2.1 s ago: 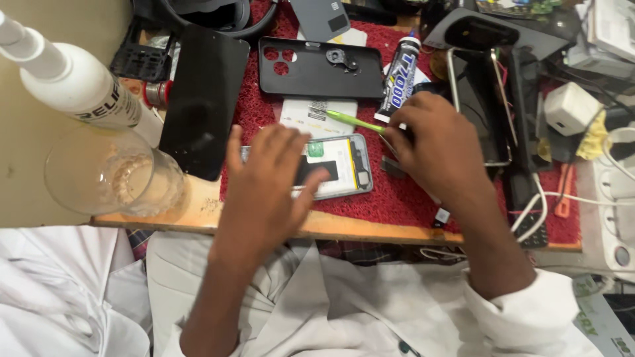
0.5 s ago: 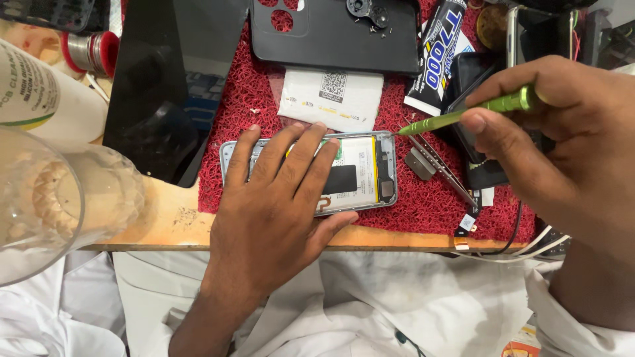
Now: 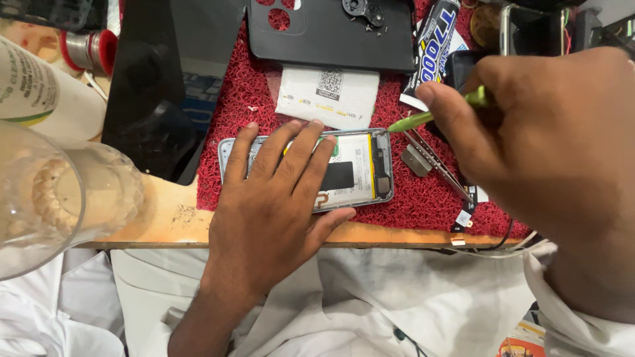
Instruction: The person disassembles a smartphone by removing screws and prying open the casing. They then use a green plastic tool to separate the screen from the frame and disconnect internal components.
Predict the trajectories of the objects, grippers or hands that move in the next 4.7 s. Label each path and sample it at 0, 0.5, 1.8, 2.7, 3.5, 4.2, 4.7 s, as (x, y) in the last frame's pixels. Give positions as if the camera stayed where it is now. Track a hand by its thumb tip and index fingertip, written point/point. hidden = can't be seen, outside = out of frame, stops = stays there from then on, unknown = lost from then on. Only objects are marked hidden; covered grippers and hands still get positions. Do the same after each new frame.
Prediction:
green precision screwdriver: (435, 114) (419, 128) (419, 117) (428, 122) (447, 119) (427, 128) (426, 125)
right hand: (437, 102)/(486, 126) (427, 111)/(463, 150) (414, 136)/(409, 97) (431, 120)/(423, 77) (456, 119)/(451, 96) (438, 124)/(494, 138) (437, 125)/(416, 86)

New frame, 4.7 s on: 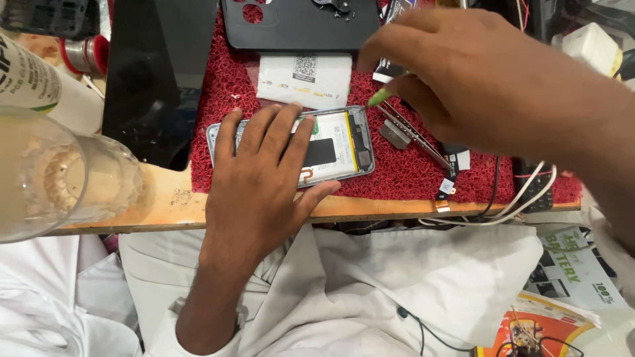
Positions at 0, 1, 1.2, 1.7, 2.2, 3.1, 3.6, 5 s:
green precision screwdriver: (389, 91) (401, 86) (404, 86) (414, 88) (401, 108) (396, 109) (394, 111) (403, 104)
right hand: (399, 90)/(376, 57) (410, 85)/(403, 70) (405, 83)/(400, 56) (418, 96)/(413, 75) (407, 116)/(405, 91) (389, 139)/(384, 88) (395, 127)/(397, 90) (403, 99)/(405, 71)

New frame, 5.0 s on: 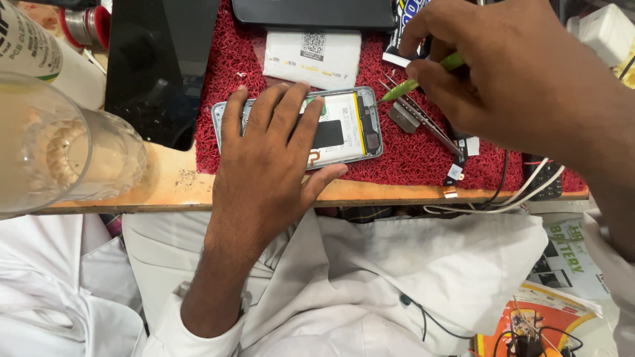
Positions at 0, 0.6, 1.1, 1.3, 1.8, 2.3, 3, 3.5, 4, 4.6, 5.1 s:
green precision screwdriver: (417, 81) (413, 83) (413, 85) (413, 81) (410, 87) (423, 83) (415, 97) (419, 89) (408, 93) (416, 89) (415, 88)
right hand: (417, 76)/(420, 47) (415, 82)/(403, 43) (427, 90)/(422, 56) (416, 83)/(414, 60) (421, 96)/(414, 67) (432, 97)/(432, 76) (422, 105)/(454, 89) (427, 89)/(429, 61) (423, 100)/(410, 79) (421, 111)/(415, 70) (413, 110)/(414, 66)

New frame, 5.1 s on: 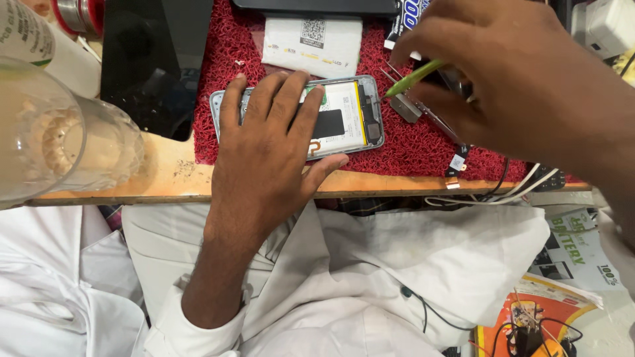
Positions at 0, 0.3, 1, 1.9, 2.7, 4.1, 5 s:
green precision screwdriver: (417, 75) (433, 75) (416, 95) (392, 110) (407, 98) (428, 91) (415, 105)
right hand: (415, 97)/(416, 52) (437, 94)/(423, 63) (412, 104)/(412, 72) (416, 120)/(414, 104) (417, 106)/(401, 86) (429, 99)/(429, 71) (432, 102)/(474, 105)

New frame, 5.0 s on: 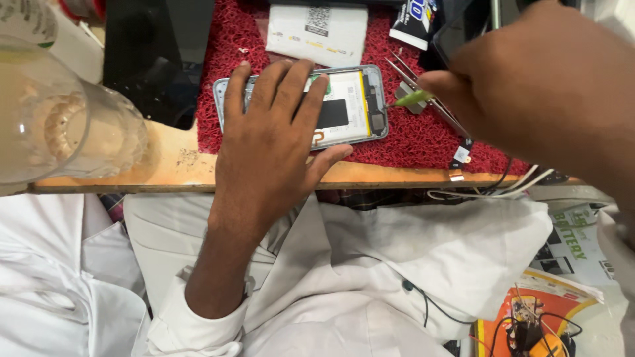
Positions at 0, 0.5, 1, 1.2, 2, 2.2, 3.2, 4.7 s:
green precision screwdriver: (421, 95) (431, 86) (436, 76) (426, 84) (427, 88) (424, 92) (429, 121) (425, 121)
right hand: (438, 91)/(481, 95) (435, 103)/(428, 69) (425, 97)/(429, 67) (429, 94)/(419, 64) (433, 97)/(419, 61) (430, 101)/(422, 78) (422, 130)/(424, 108) (424, 133)/(413, 101)

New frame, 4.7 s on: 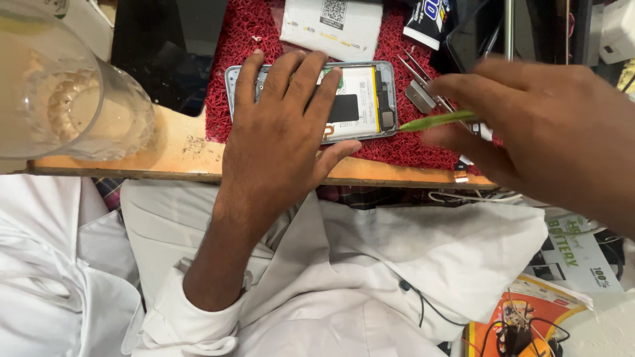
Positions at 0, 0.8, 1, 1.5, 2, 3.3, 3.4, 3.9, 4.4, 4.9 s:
green precision screwdriver: (440, 119) (428, 126) (453, 118) (446, 118) (429, 124) (447, 118) (446, 118) (445, 118) (448, 123) (441, 129)
right hand: (438, 130)/(429, 98) (439, 140)/(424, 109) (456, 117)/(449, 97) (446, 117)/(444, 96) (439, 128)/(422, 99) (450, 123)/(440, 93) (457, 127)/(433, 98) (456, 127)/(434, 101) (459, 128)/(446, 98) (457, 145)/(445, 120)

